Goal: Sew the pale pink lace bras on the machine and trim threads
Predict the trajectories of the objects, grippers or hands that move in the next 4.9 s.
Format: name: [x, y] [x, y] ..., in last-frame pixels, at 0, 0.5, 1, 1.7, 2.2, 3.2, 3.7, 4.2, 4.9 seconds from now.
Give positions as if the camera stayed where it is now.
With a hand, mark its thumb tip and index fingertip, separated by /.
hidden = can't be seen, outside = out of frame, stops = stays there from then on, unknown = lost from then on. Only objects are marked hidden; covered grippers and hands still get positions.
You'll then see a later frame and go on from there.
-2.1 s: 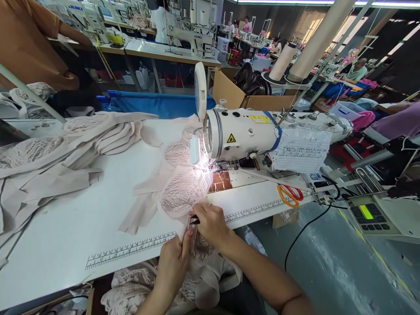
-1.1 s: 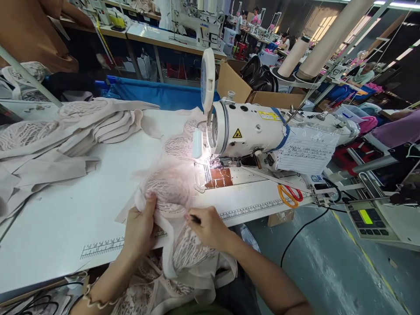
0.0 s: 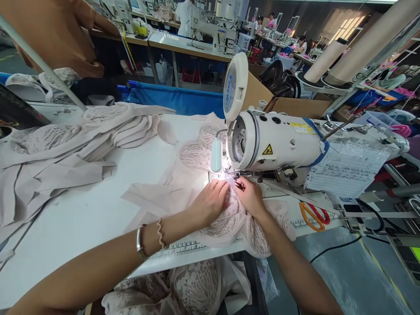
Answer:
pale pink lace bra: [235, 214] [233, 220] [233, 220] [232, 221] [232, 221] [228, 212] [226, 211] [228, 210] [227, 203]
small black thread snips: [239, 186] [232, 190] [232, 194] [231, 195] [231, 195] [229, 191] [243, 206] [240, 201] [238, 195]
left hand: [229, 198]/[229, 188] [232, 205]/[228, 189] [231, 203]/[228, 190] [230, 203]/[228, 184] [229, 202]/[228, 183] [216, 192]/[221, 195] unknown
right hand: [235, 183]/[235, 188] [233, 187]/[231, 186] [234, 187]/[228, 181] [236, 190]/[225, 181] [237, 189]/[226, 181] [236, 188]/[226, 185] [242, 201]/[236, 203] [244, 199]/[231, 184] [242, 192]/[228, 181]

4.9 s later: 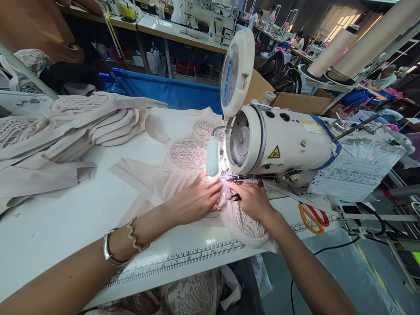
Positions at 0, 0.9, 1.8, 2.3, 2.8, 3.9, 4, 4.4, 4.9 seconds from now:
pale pink lace bra: [224, 210] [227, 204] [226, 196] [226, 193] stops
pale pink lace bra: [189, 151] [189, 151] [189, 151] [192, 147] [142, 133] [149, 264] [150, 280] outside outside
small black thread snips: [236, 198] [245, 203] [240, 197] [254, 184] [206, 228] [224, 201] [226, 217] [234, 280] outside
left hand: [223, 204]/[220, 197] [226, 210]/[221, 193] [223, 200]/[221, 185] [197, 158]/[198, 152] [71, 80]/[122, 92] unknown
right hand: [240, 195]/[225, 183] [243, 198]/[237, 193] [244, 190]/[227, 187] [246, 184]/[245, 181] [194, 225]/[189, 242] [207, 197]/[192, 215] [198, 228]/[194, 238] [220, 276]/[213, 285] outside

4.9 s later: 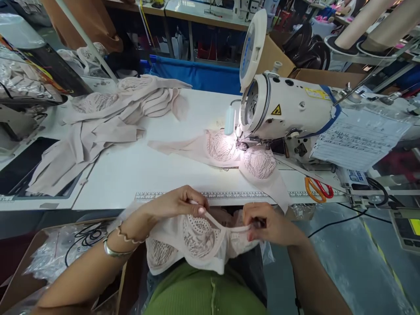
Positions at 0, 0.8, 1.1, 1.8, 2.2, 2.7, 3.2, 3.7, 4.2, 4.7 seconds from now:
pale pink lace bra: [210, 238] [218, 243] [258, 249] [236, 227] [229, 228] [231, 232] [231, 225] [231, 225] [236, 234] [251, 230]
small black thread snips: [260, 223] [316, 247] [349, 261] [258, 230] [278, 233] [280, 237] [292, 225] [286, 216] [269, 228] [288, 225]
left hand: [210, 211]/[189, 222] [216, 196]/[205, 210] [233, 197]/[230, 190] [232, 219]/[232, 220] [223, 214]/[220, 213] [220, 214]/[215, 217] [219, 207]/[217, 206] [220, 205]/[217, 206] [256, 229]/[250, 235] [253, 222]/[246, 230]
right hand: [244, 237]/[252, 236] [251, 237]/[237, 228] [308, 257]/[292, 256] [248, 221]/[246, 227] [266, 224]/[263, 230] [261, 233]/[262, 239] [273, 214]/[280, 225] [271, 207]/[272, 213] [250, 225]/[253, 229] [267, 220]/[269, 223]

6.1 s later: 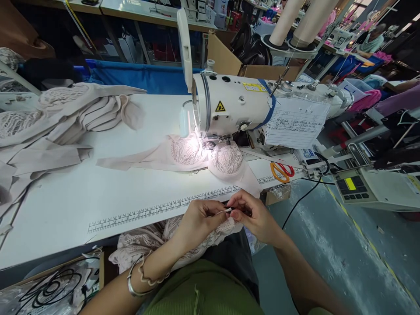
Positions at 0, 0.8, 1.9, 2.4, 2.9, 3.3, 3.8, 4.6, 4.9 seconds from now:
pale pink lace bra: [217, 231] [216, 231] [210, 227] [257, 255] [174, 246] [180, 243] [175, 221] stops
small black thread snips: hidden hidden [240, 221] [318, 254] [243, 223] [223, 214] [228, 153] [218, 159] [217, 160]
left hand: [232, 213]/[228, 224] [232, 211]/[231, 221] [224, 198]/[219, 207] [242, 271]/[249, 242] [145, 256]/[145, 265] [174, 237]/[184, 234] [197, 165]/[198, 168] [192, 161]/[202, 155] [186, 157]/[199, 155]
right hand: [228, 211]/[230, 208] [230, 206]/[232, 204] [227, 223]/[229, 224] [300, 274]/[283, 249] [207, 229]/[216, 234] [224, 217]/[221, 219] [225, 152]/[223, 149] [223, 155]/[208, 154] [224, 158]/[208, 154]

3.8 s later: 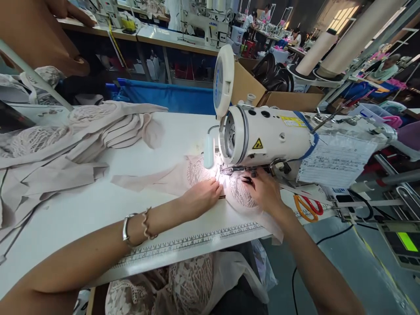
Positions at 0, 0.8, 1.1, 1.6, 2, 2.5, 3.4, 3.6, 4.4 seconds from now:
pale pink lace bra: [222, 186] [219, 182] [217, 182] [219, 181] [219, 183] [215, 183] [212, 184] [210, 186] [206, 184]
small black thread snips: [249, 182] [236, 186] [234, 187] [233, 180] [234, 188] [231, 189] [235, 185] [234, 188] [237, 189]
left hand: [214, 193]/[214, 195] [208, 187]/[219, 180] [203, 182]/[216, 180] [219, 189]/[216, 188] [215, 195]/[222, 182] [210, 180]/[219, 178] [227, 203]/[234, 191] [229, 208]/[232, 188] [227, 206]/[228, 188]
right hand: [246, 181]/[242, 176] [242, 182]/[224, 178] [242, 185]/[224, 179] [231, 180]/[230, 180] [240, 183]/[227, 178] [240, 184]/[224, 178] [238, 184]/[225, 177] [241, 185]/[224, 180] [239, 184]/[225, 185]

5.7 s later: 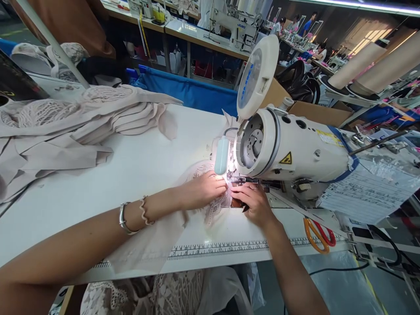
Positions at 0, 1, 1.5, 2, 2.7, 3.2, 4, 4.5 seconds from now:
pale pink lace bra: [209, 188] [207, 180] [204, 174] [203, 170] [200, 162] [199, 156] [204, 148] [204, 148]
small black thread snips: [245, 207] [243, 207] [243, 206] [246, 209] [244, 204] [245, 202] [273, 186] hidden
left hand: [222, 189]/[218, 197] [216, 187]/[220, 194] [222, 191]/[222, 189] [220, 196]/[226, 197] [217, 185]/[227, 188] [217, 177]/[220, 180] unknown
right hand: [238, 195]/[228, 195] [241, 194]/[229, 194] [240, 194]/[229, 191] [241, 194]/[234, 202] [248, 196]/[230, 192] [249, 198]/[233, 194] [283, 195]/[270, 184] unknown

